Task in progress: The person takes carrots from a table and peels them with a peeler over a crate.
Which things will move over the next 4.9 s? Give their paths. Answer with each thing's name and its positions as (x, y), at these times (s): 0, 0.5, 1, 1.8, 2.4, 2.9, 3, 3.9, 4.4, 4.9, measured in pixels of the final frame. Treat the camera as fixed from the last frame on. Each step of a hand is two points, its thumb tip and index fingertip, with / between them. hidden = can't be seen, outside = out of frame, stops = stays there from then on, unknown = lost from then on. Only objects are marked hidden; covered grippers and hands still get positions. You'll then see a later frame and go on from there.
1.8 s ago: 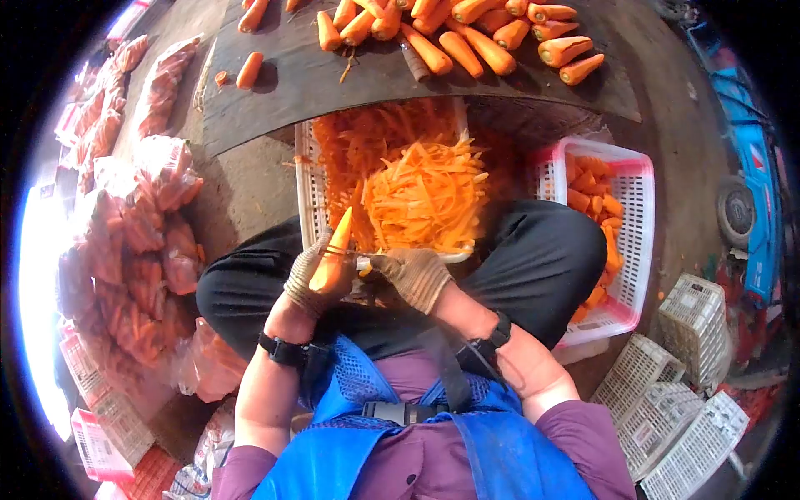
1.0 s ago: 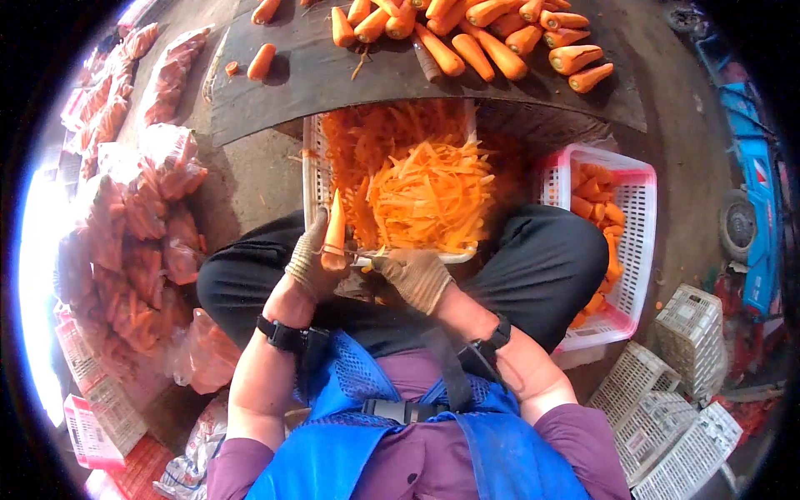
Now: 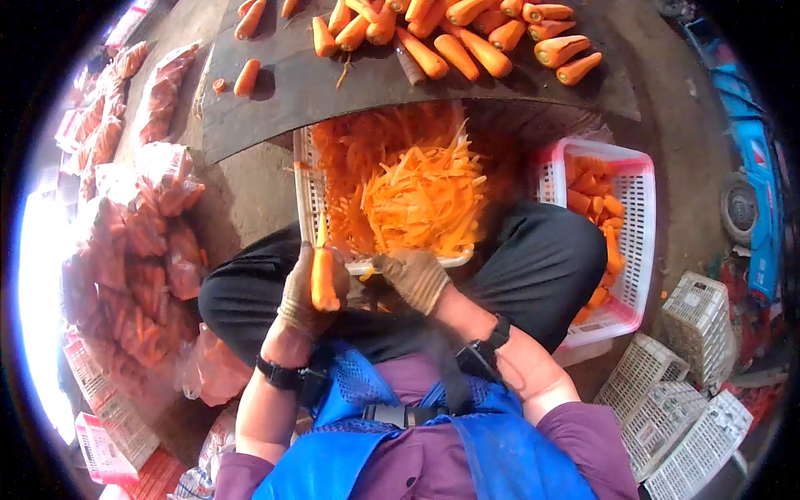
metal vegetable peeler: (359, 260) (368, 241) (352, 256) (362, 243) hidden hidden hidden hidden hidden (373, 237)
thin shaved carrot: (324, 267) (338, 292) (340, 260) (307, 291) (288, 232) (364, 27) (387, 12) (364, 10) stops
large thick carrot: (251, 18) (251, 18) (251, 18) (251, 18) (251, 18) (251, 18) (251, 18) (245, 33) (118, 209) (292, 268)
left hand: (308, 240)/(331, 252) (330, 260)/(350, 280) (319, 238)/(344, 246) (268, 273)/(302, 278) (269, 202)/(291, 204) outside/(368, 2) outside (243, 40)/(234, 44) (106, 222)/(124, 217) (257, 279)/(308, 267)
right hand: (372, 263)/(386, 274) (383, 244)/(396, 257) (374, 261)/(386, 272) (379, 252)/(401, 269) (383, 253)/(391, 258) (367, 221)/(378, 245) (366, 212)/(375, 239) (359, 220)/(368, 229) (353, 248)/(364, 257) (395, 267)/(394, 261)

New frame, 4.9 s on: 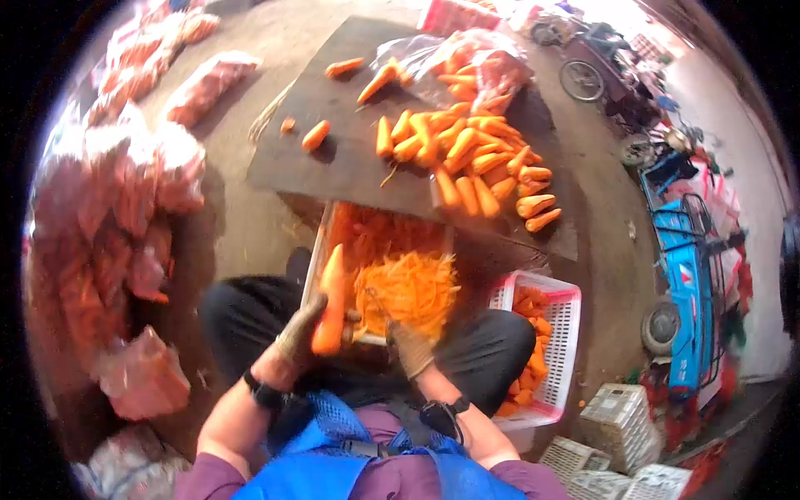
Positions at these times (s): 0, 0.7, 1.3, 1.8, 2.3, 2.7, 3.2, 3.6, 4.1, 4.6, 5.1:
metal vegetable peeler: (379, 306) (352, 322) (348, 329) (349, 341) (368, 309) (360, 320) (381, 304) (363, 314) (360, 319) (370, 309) (360, 319)
large thick carrot: (330, 302) (338, 298) (333, 301) (331, 341) (329, 323) (342, 296) (336, 355) (336, 303) (343, 301) (329, 325) (342, 294)
left hand: (318, 295)/(349, 305) (326, 284)/(345, 291) (324, 284)/(347, 295) (331, 318)/(350, 336) (334, 299)/(354, 316) (348, 277)/(364, 288) (340, 328)/(358, 347) (341, 283)/(359, 300) (351, 287)/(365, 296) (335, 303)/(354, 321) (348, 276)/(363, 288)
right hand: (390, 333)/(388, 329) (371, 334)/(370, 341) (365, 338)/(368, 343) (364, 346)/(360, 343) (388, 321)/(383, 335) (383, 328)/(375, 341) (392, 310)/(389, 327) (386, 324)/(382, 341) (379, 333)/(376, 335) (386, 316)/(384, 331) (376, 333)/(373, 335)

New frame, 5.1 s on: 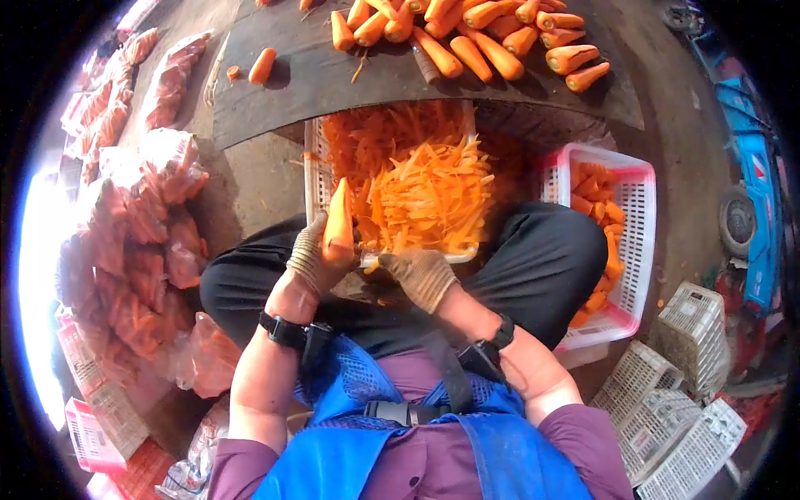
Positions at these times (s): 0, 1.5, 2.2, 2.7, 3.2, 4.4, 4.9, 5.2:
metal vegetable peeler: (359, 252) (351, 277) (352, 261) (362, 229) (353, 257) (358, 253) (364, 231) (359, 249)
large thick carrot: (339, 225) (330, 247) (335, 241) (319, 274) (336, 232) (340, 228) (328, 302) (329, 248)
left hand: (327, 207)/(352, 214) (316, 228)/(344, 236) (323, 222)/(350, 233) (306, 252)/(338, 267) (325, 212)/(350, 220) (329, 207)/(354, 215) (313, 275)/(347, 290) (313, 222)/(342, 232)
right hand: (380, 266)/(383, 267) (379, 282)/(374, 275) (376, 267)/(386, 269) (387, 241)/(397, 253) (377, 268)/(381, 270) (378, 261)/(389, 271) (388, 237)/(402, 252) (379, 257)/(391, 266)

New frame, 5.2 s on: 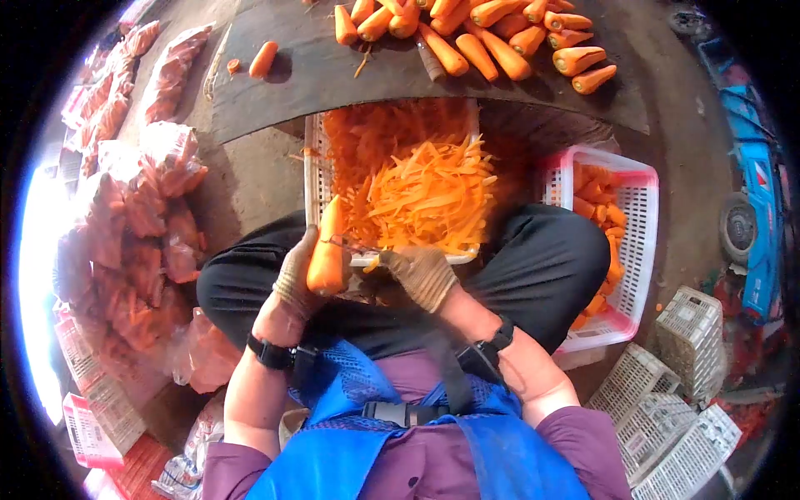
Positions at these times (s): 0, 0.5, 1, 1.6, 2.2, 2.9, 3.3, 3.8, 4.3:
metal vegetable peeler: (359, 249) (359, 247) (362, 235) (359, 249) (362, 230) (362, 242) (368, 220) (359, 243) (362, 235)
large thick carrot: (328, 247) (340, 230) (322, 264) (341, 227) (324, 279) (342, 222) (333, 296) (338, 228) (344, 217)
left hand: (312, 221)/(342, 231) (330, 208)/(354, 219) (306, 239)/(339, 251) (328, 206)/(353, 216) (310, 251)/(341, 268) (332, 200)/(355, 208) (316, 269)/(348, 287) (319, 201)/(349, 212) (332, 195)/(358, 207)
right hand: (379, 258)/(391, 266) (379, 262)/(388, 269) (383, 242)/(394, 255) (380, 266)/(384, 269) (387, 239)/(399, 255) (383, 250)/(393, 264) (390, 229)/(399, 247) (380, 256)/(390, 264) (383, 247)/(395, 262)

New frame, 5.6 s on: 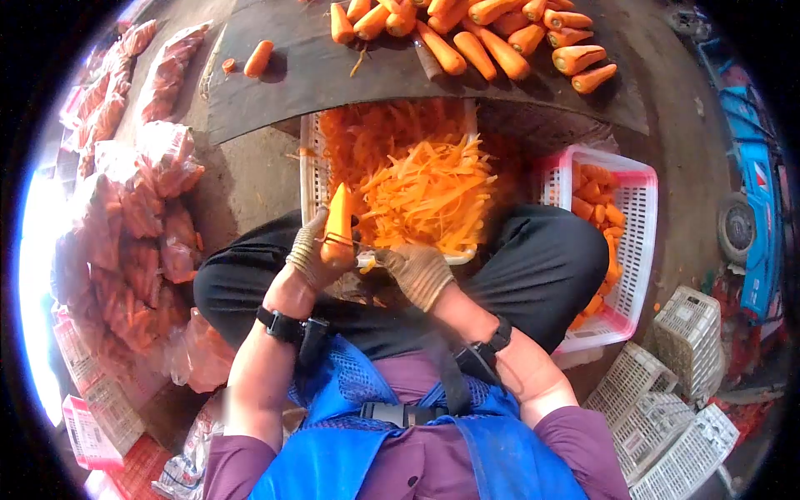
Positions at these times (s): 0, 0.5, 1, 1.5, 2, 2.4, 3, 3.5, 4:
metal vegetable peeler: (356, 246) (364, 223) (365, 234) (345, 262) hidden hidden hidden hidden hidden
large thick carrot: (338, 229) (331, 294) (335, 256) (294, 191) (295, 88) (320, 11) (334, 9) stops
long slender carrot: outside outside outside outside outside outside outside outside (299, 1)
left hand: (326, 205)/(352, 213) (313, 274)/(348, 287) (315, 241)/(346, 243) (277, 187)/(300, 179) (295, 76)/(298, 80) (330, 4)/(318, 6) outside outside outside
right hand: (377, 259)/(388, 265) (384, 235)/(399, 252) (387, 246)/(402, 260) (380, 274)/(380, 268) (376, 253)/(383, 255) (377, 240)/(372, 228) (371, 185)/(374, 201) (377, 170)/(376, 196) (383, 166)/(385, 195)

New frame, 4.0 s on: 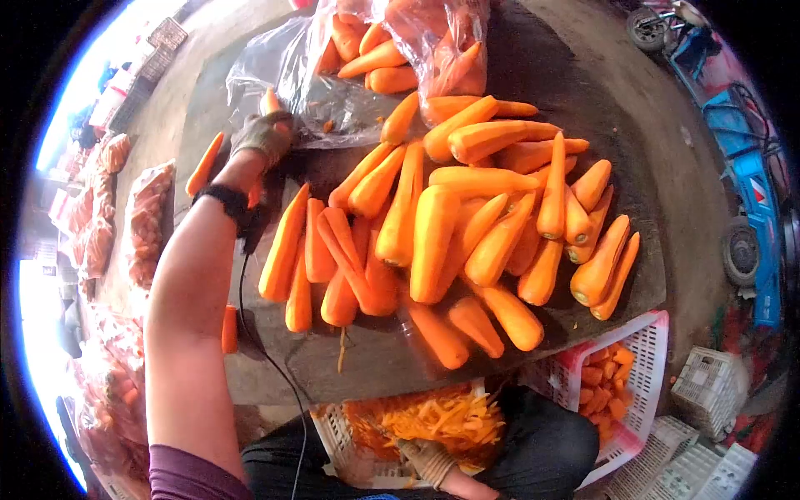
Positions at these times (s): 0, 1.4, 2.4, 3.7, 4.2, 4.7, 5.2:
metal vegetable peeler: hidden hidden (427, 485) outside (401, 490) outside (406, 494)
short blunt carrot: (271, 106) (118, 360) outside (367, 495) outside (372, 495) outside
left hand: (290, 129)/(287, 120) (122, 393)/(113, 364) outside (354, 497)/(374, 490) outside (363, 498)/(383, 493) outside
right hand: (397, 443)/(404, 458) (387, 477)/(390, 482) (434, 494)/(437, 494) outside outside/(430, 496) outside outside/(430, 494)

